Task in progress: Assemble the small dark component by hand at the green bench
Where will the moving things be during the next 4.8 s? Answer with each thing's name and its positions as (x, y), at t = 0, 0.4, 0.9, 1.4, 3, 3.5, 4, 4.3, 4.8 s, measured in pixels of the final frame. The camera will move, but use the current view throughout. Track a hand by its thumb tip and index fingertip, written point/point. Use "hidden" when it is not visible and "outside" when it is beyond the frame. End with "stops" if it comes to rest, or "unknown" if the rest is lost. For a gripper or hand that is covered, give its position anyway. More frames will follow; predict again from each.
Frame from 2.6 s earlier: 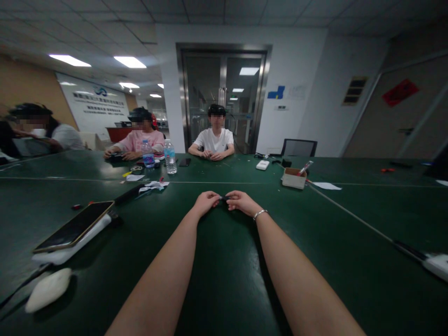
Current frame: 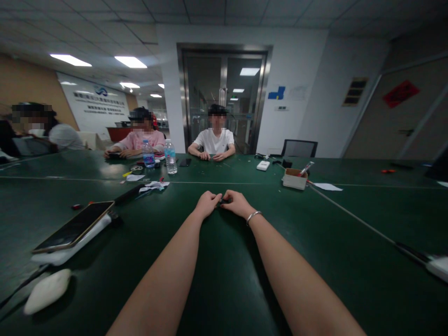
small black block adapter: (223, 200) (225, 200) (282, 204) hidden (323, 212) (319, 213) (331, 214) stops
small black block adapter: (115, 217) (115, 217) (115, 217) (115, 217) (113, 217) (193, 206) (213, 201) (224, 198) (224, 198)
left hand: (222, 194)/(219, 203) (216, 191)/(217, 200) (215, 190)/(216, 200) (220, 189)/(219, 196) (121, 212)/(116, 213) (193, 205)/(195, 204) (231, 197)/(232, 197) (230, 199)/(229, 197) (231, 201)/(227, 198)
right hand: (222, 205)/(225, 201) (223, 204)/(223, 199) (281, 194)/(282, 199) (275, 185)/(275, 180) (323, 205)/(325, 206) (319, 207)/(321, 209) (333, 206)/(333, 208) (331, 210)/(330, 208) (271, 176)/(273, 169)

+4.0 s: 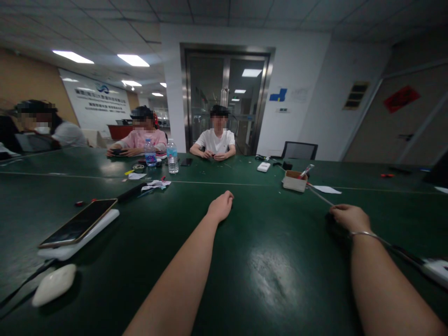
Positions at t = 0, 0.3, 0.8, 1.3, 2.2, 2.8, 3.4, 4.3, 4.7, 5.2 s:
small black block adapter: (215, 200) (226, 198) (225, 198) (221, 192) (225, 196) (226, 196) (226, 196) (225, 195) (224, 196) (221, 193)
left hand: (232, 198)/(233, 198) (231, 199)/(230, 197) (232, 201)/(228, 198) (221, 187)/(220, 189) (223, 195)/(221, 192) (222, 192)/(221, 195) (222, 190)/(218, 199) (222, 192)/(220, 195) (221, 191)/(220, 198) (216, 187)/(217, 198)
right hand: (332, 208)/(331, 210) (329, 212)/(328, 210) (272, 177)/(274, 171) (223, 194)/(222, 194) (226, 196)/(225, 193) (227, 196)/(225, 193) (226, 197)/(223, 193) (226, 194)/(226, 194) (225, 196)/(224, 193) (222, 196)/(220, 191)

